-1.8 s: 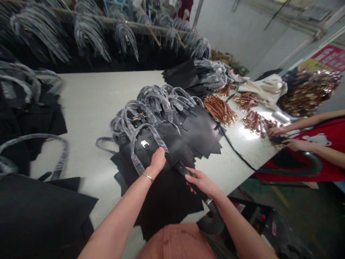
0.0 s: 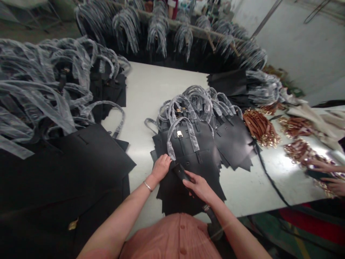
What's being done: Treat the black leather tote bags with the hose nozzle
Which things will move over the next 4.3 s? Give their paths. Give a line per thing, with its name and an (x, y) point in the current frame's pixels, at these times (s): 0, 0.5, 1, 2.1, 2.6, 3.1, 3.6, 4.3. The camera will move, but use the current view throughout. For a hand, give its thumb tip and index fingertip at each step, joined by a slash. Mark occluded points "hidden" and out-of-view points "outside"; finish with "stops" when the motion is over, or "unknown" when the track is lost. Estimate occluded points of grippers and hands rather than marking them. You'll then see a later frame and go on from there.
black hose nozzle: (185, 178) (183, 169) (186, 172) (205, 176) (199, 175) (201, 179) (201, 178) (199, 182)
black leather tote bag panel: (190, 181) (190, 180) (189, 182) (187, 182) (190, 182) (191, 187) stops
left hand: (170, 161)/(171, 162) (168, 157)/(169, 159) (164, 166)/(163, 161) (184, 137)/(185, 141) (179, 160)/(179, 163) (181, 166)/(182, 167) (183, 171)/(184, 170) (185, 179)/(183, 170)
right hand: (184, 181)/(184, 171) (184, 171)/(184, 163) (186, 173)/(185, 165) (205, 179)/(205, 170) (202, 180)/(199, 169) (202, 181)/(196, 171) (203, 180)/(199, 171) (202, 186)/(198, 175)

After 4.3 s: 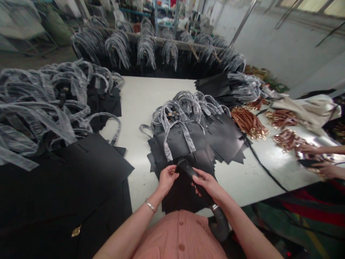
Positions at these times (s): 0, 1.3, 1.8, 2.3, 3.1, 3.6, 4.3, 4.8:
black hose nozzle: (192, 175) (193, 168) (224, 181) (228, 186) hidden hidden (192, 170) (179, 176)
black leather tote bag panel: (186, 183) (185, 188) (163, 194) (189, 187) (186, 184) (186, 184) stops
left hand: (180, 175)/(178, 168) (171, 170)/(173, 167) (152, 152)/(159, 144) (195, 160)/(195, 160) (187, 186)/(188, 178) unknown
right hand: (194, 178)/(191, 169) (194, 169)/(195, 160) (226, 181)/(224, 173) (228, 184)/(226, 177) unknown

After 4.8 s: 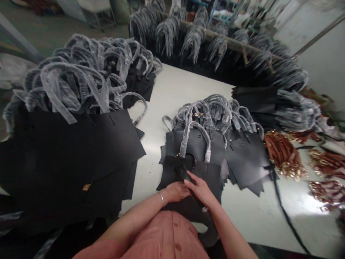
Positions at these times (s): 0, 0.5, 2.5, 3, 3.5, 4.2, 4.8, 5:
black hose nozzle: (187, 180) (203, 174) hidden (209, 206) (203, 197) (195, 184) (190, 172) (190, 178)
black leather tote bag panel: (191, 189) (186, 187) (50, 137) (76, 138) (82, 153) stops
black leather tote bag panel: (198, 149) (198, 149) (198, 149) (198, 149) (199, 161) (191, 187) (192, 183) (194, 185)
left hand: (187, 195)/(189, 195) (187, 192)/(193, 193) (26, 76)/outside (110, 136)/(98, 119) (182, 152)/(185, 144) (181, 201)/(189, 193) stops
right hand: (187, 181)/(187, 172) (204, 179)/(207, 168) unknown

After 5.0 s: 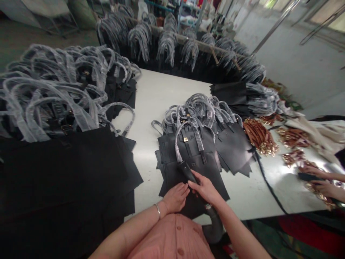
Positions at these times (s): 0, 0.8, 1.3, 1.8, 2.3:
black hose nozzle: (189, 176) (209, 168) (222, 164) (220, 163) (219, 168)
left hand: (185, 200)/(190, 192) (189, 192)/(194, 185) (194, 189)/(198, 180) unknown
right hand: (188, 181)/(188, 170) (207, 173)/(208, 166) (219, 163)/(218, 160) (219, 159)/(219, 160) (218, 171)/(219, 165)

